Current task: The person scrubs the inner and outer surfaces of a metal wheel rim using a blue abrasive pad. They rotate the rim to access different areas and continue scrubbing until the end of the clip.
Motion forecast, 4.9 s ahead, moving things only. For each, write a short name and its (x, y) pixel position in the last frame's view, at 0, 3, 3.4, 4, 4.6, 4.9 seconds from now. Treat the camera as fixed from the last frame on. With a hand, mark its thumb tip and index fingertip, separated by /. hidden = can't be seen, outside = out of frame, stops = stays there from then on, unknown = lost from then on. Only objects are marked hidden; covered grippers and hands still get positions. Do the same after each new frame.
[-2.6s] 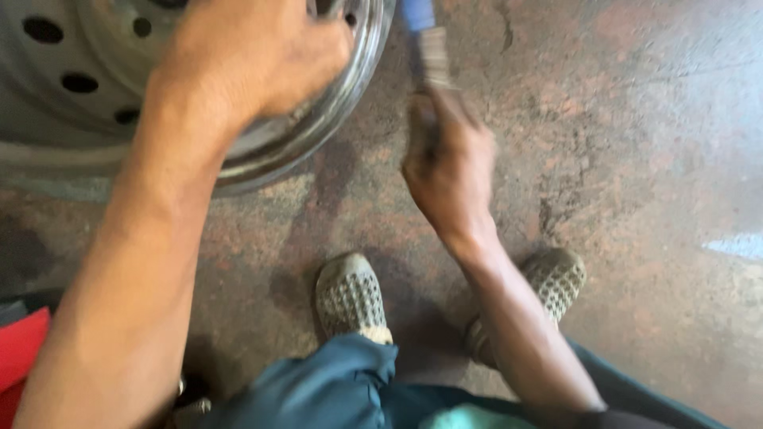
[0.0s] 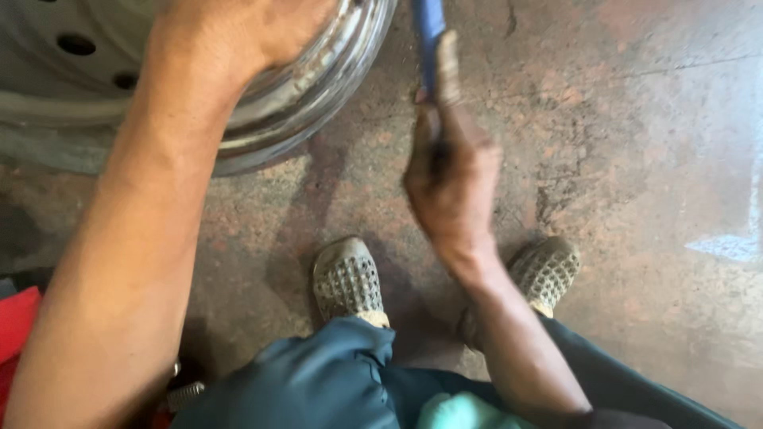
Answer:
blue claw hammer: (436, 101) (416, 137) (450, 110) (494, 92) (545, 47) (545, 47)
reddish-brown abrasive pad: hidden (447, 103) (447, 103) (447, 103) (432, 81) (458, 73)
right hand: (422, 106)/(424, 67) (411, 103)/(417, 63) (419, 91)/(423, 60) (475, 78)/(493, 44) (441, 103)/(449, 66) (442, 65)/(444, 65)

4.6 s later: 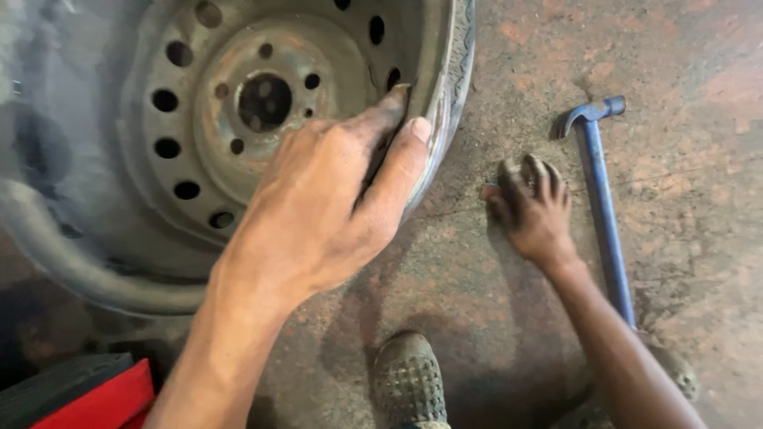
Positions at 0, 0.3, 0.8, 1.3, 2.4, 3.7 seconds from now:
steel wheel rim: (232, 125) (241, 153) (235, 161) (246, 149) (274, 167) (267, 161)
reddish-brown abrasive pad: (491, 193) (510, 205) (458, 95) (433, 170) (462, 138) (456, 158)
left hand: (419, 130)/(411, 110) (453, 138)/(415, 93) (446, 135)/(423, 113) (411, 128)/(410, 166) (432, 178)/(407, 151) (441, 155)/(429, 136)
right hand: (508, 199)/(514, 165) (502, 176)/(504, 175) (449, 103)/(482, 65) (412, 147)/(457, 111) (481, 131)/(503, 114) (431, 117)/(483, 88)

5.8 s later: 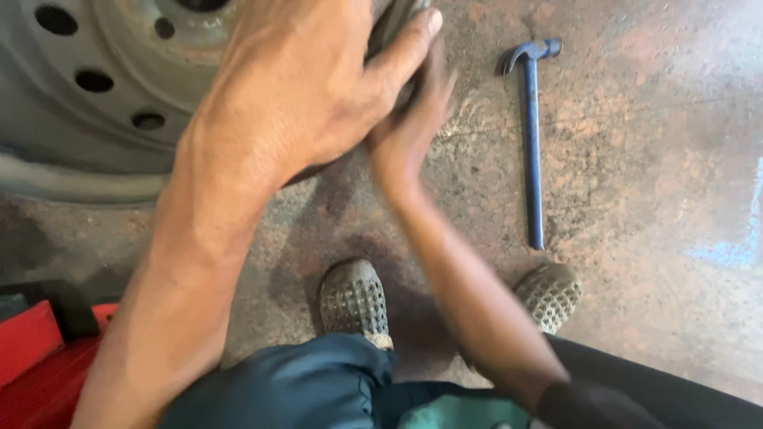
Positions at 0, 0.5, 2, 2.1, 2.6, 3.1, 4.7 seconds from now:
steel wheel rim: (161, 66) outside (185, 14) (198, 11) (198, 26) (216, 21) (275, 23)
reddish-brown abrasive pad: hidden hidden (445, 20) (427, 93) (413, 90) (401, 87) hidden
left hand: (424, 24)/(396, 10) (414, 12)/(383, 19) (420, 25)/(382, 51) (430, 26)/(395, 24) (426, 30)/(381, 19) (354, 50)/(352, 8) (346, 110)/(307, 91)
right hand: (395, 59)/(435, 25) outside (428, 27)/outside (406, 88)/(426, 72) outside (389, 82)/(392, 88) (431, 17)/(438, 2)

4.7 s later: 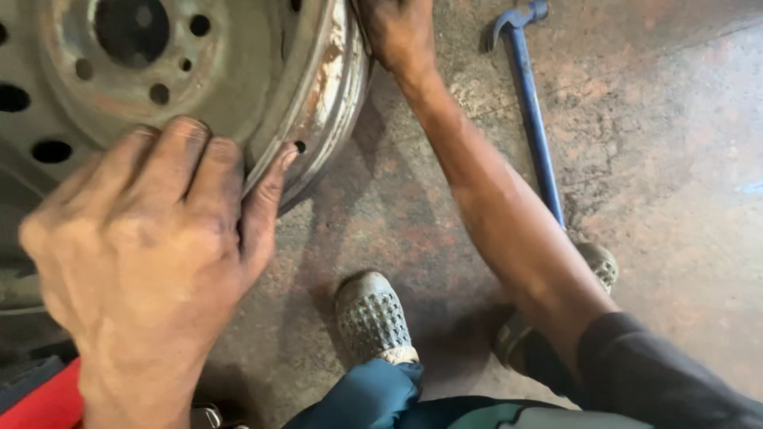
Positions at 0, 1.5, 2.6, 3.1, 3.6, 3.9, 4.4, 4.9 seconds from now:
steel wheel rim: (137, 83) (81, 73) (119, 104) (106, 127) (104, 131) (81, 112) (101, 136) (112, 129)
left hand: (260, 155)/(205, 148) (326, 86)/(273, 51) (328, 83)/(280, 43) (310, 79)/(278, 62) (307, 75)/(277, 49) (291, 71)/(270, 41) (297, 183)/(303, 139) (305, 134)/(272, 86)
right hand: outside (365, 109)/(370, 61) (366, 120)/(359, 74) (385, 82)/(357, 50) (400, 71)/(361, 64) (389, 47)/(366, 28) (407, 87)/(377, 67) (392, 101)/(359, 78)

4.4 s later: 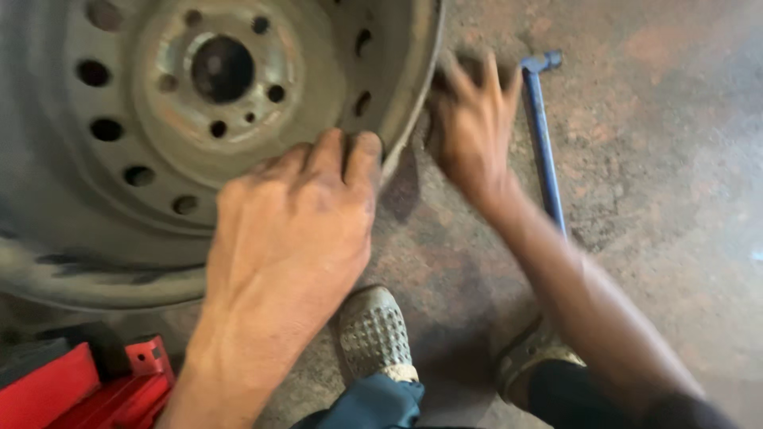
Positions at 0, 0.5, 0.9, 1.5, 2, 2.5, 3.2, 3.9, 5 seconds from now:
steel wheel rim: (191, 107) (204, 102) (212, 98) (219, 56) (190, 79) (229, 97) (227, 72) (212, 83) (192, 104)
reddish-brown abrasive pad: hidden hidden (399, 118) (389, 111) (381, 105) (400, 66) (398, 58) (460, 105) hidden
left hand: (346, 168)/(355, 131) (358, 126)/(337, 82) (340, 116)/(342, 71) (353, 110)/(321, 69) (331, 82)/(336, 53) (350, 113)/(345, 69) (352, 111)/(342, 72) (369, 108)/(352, 64) (340, 99)/(346, 79)
right hand: (435, 102)/(411, 81) (418, 115)/(392, 91) (414, 134)/(398, 88) (428, 103)/(404, 61) (410, 130)/(385, 94) (416, 87)/(397, 41) (398, 90)/(396, 50) (445, 119)/(446, 103) (402, 66)/(417, 57)

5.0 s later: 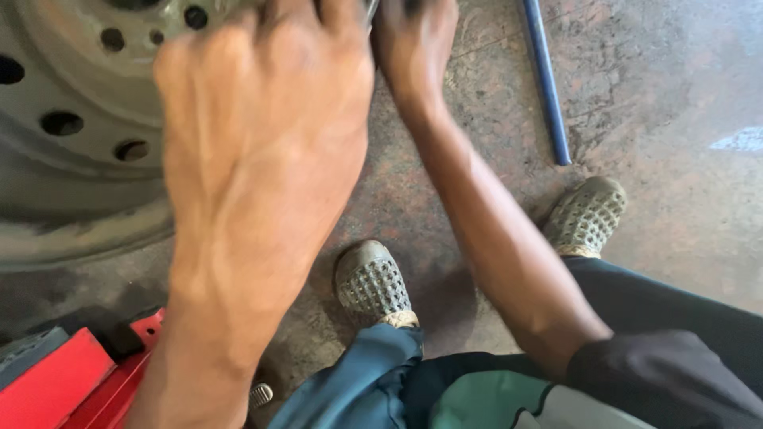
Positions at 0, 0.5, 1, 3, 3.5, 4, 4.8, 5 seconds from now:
steel wheel rim: (125, 77) (138, 65) (152, 77) (177, 11) (180, 16) (177, 35) (186, 74) (189, 90)
reddish-brown abrasive pad: hidden (387, 88) hidden (381, 89) outside (403, 7) (390, 107) (411, 33)
left hand: (316, 42)/(319, 14) (318, 80)/(328, 26) (365, 112)/(343, 57) (371, 99)/(311, 72) outside (367, 24)/(361, 8) (354, 71)/(356, 16) (365, 66)/(359, 25)
right hand: outside (377, 82)/(385, 79) (403, 13)/outside (389, 16)/outside outside (388, 12)/outside (382, 67)/(392, 69) (392, 21)/(404, 23)

